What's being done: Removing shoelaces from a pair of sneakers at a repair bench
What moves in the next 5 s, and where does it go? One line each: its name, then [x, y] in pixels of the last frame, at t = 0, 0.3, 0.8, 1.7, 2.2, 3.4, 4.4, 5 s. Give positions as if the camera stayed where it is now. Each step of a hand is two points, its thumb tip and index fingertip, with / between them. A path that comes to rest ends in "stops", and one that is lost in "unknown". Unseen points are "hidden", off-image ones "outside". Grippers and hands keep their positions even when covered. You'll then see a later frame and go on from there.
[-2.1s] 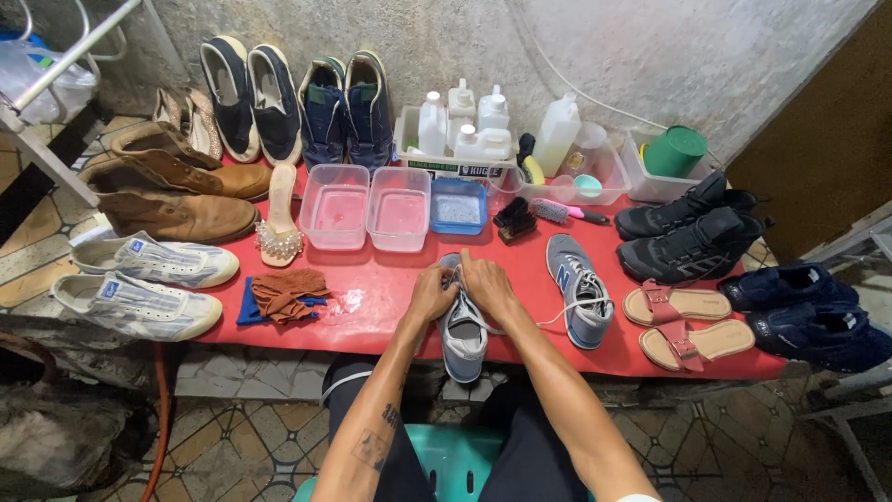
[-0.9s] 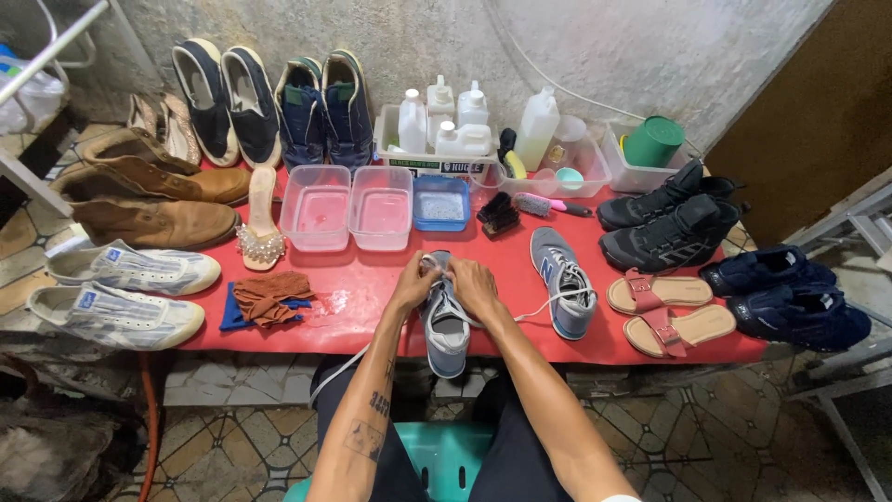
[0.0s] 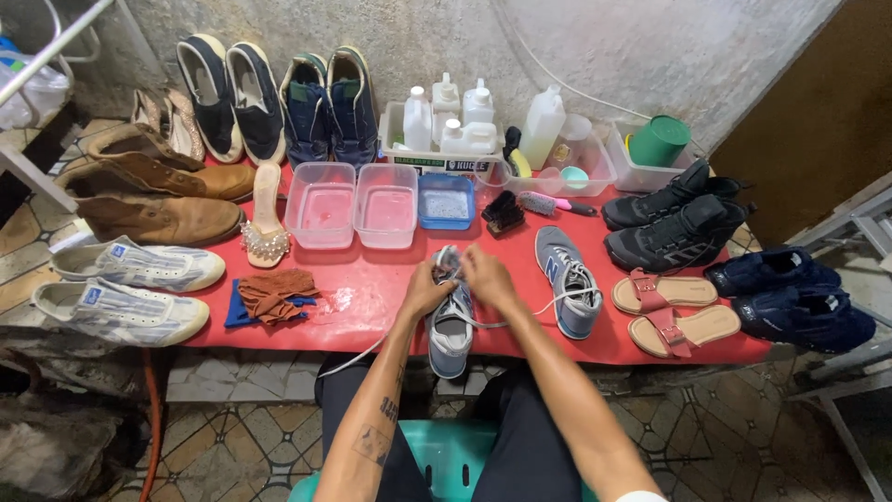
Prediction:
white shoelace: [457, 296] [487, 253] [457, 295] [510, 280] [461, 302] [432, 257] [494, 267] [433, 289]
left hand: [462, 282]/[453, 266] [455, 285]/[448, 270] [456, 288]/[445, 273] [448, 283]/[443, 271] [439, 287]/[432, 264] [437, 287]/[440, 279] [427, 277]/[435, 274] [428, 292]/[423, 265]
right hand: [461, 261]/[462, 261] [517, 220]/[515, 221] [460, 281]/[458, 277] [567, 237]/[569, 240] [437, 275]/[440, 271] [471, 222]/[465, 227] [501, 233]/[511, 219] [424, 273]/[427, 271]

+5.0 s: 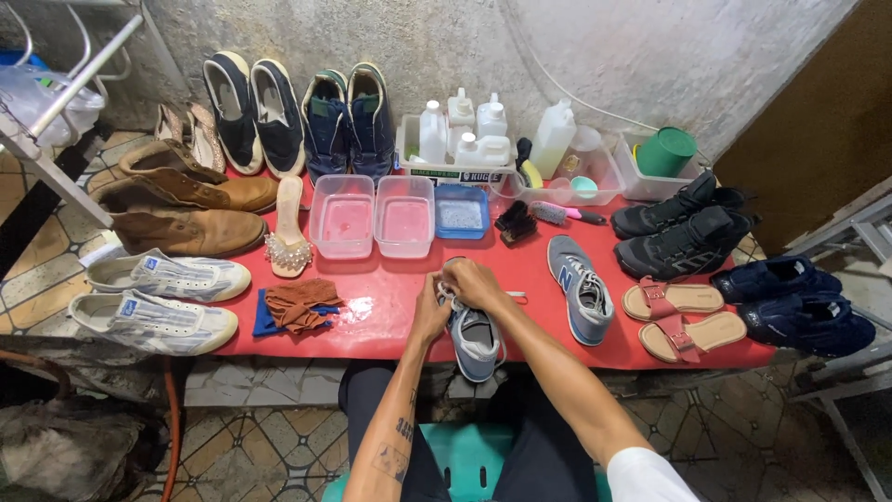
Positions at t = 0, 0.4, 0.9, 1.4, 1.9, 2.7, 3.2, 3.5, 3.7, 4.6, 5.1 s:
grey New Balance sneaker: [472, 325] [473, 328] [499, 309] [512, 318] stops
white shoelace: [454, 298] [447, 272] [556, 263] [494, 309] [527, 274] [562, 157] [509, 151] [458, 147] [483, 140] [455, 131] [467, 147]
left hand: [449, 302]/[445, 275] [453, 304]/[450, 279] [491, 316]/[485, 281] [383, 251]/[392, 250] [529, 254]/[529, 265] [657, 73]/[614, 100] unknown
right hand: [445, 284]/[448, 281] [441, 263]/[433, 250] [552, 253]/[548, 246] [567, 274]/[581, 272] [516, 270]/[516, 254] [553, 194]/[524, 200] [452, 293]/[456, 316] [443, 346]/[450, 356] [477, 296]/[494, 245] [458, 304]/[454, 325] [506, 259]/[504, 248]

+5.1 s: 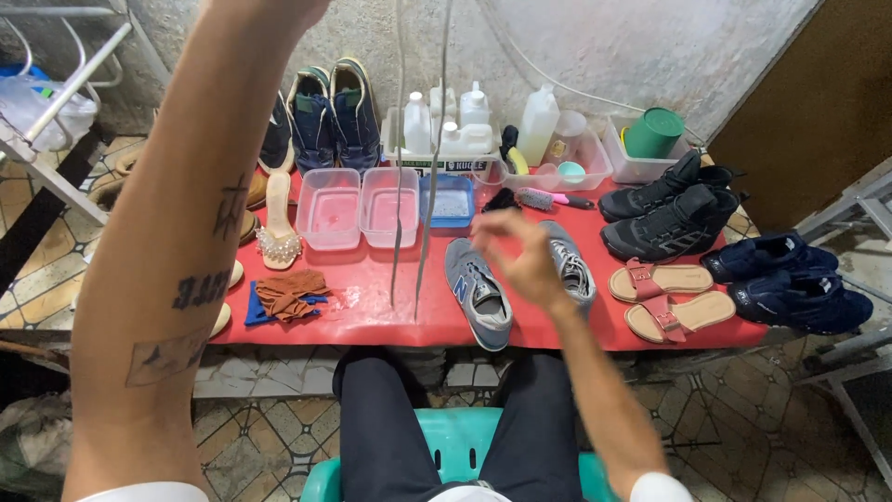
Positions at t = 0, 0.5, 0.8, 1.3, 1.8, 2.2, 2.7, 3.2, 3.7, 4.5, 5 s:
white shoelace: [424, 125] [448, 94] [461, 91] [467, 89] [516, 114] [508, 159] [457, 165] [493, 191] [459, 222] [452, 308] [386, 289]
left hand: [413, 18]/[424, 32] outside outside [498, 50]/[472, 22] [505, 158]/[508, 127] [461, 156]/[476, 113] [472, 118]/[473, 82] [513, 156]/[519, 118] [419, 189]/[415, 158] [469, 325]/[462, 271] [390, 306]/[390, 292]
right hand: [473, 237]/[471, 227] outside outside/[482, 2] outside/[503, 2] [628, 0]/outside [664, 179]/[656, 187] [515, 252]/[506, 256] [531, 211]/[502, 192] [493, 242]/[482, 264] [453, 298]/[456, 317] [466, 312]/[466, 312]

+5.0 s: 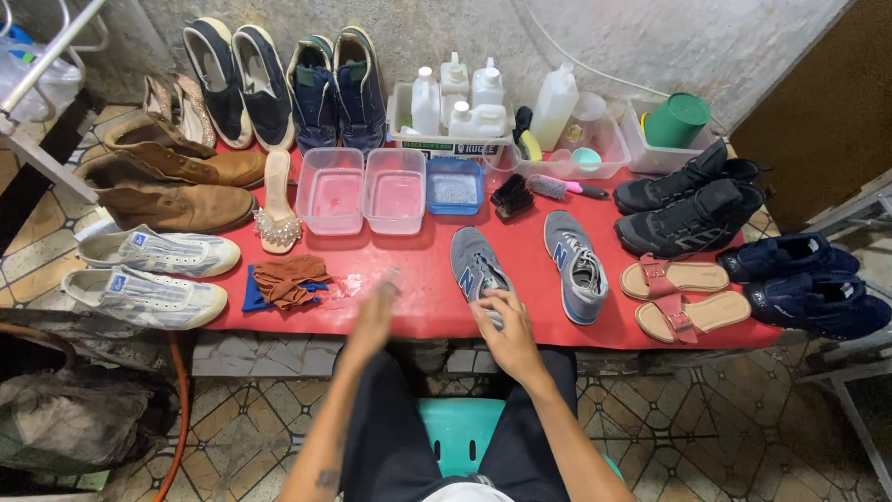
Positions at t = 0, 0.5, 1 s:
grey New Balance sneaker: [481, 275] [482, 281] [548, 261]
white shoelace: [389, 280] [351, 264] [340, 273]
left hand: [392, 298]/[392, 282] [350, 275]/[332, 256] [459, 290]/[470, 275]
right hand: [473, 309]/[472, 308] [496, 323]/[499, 316] [542, 312]/[562, 295]

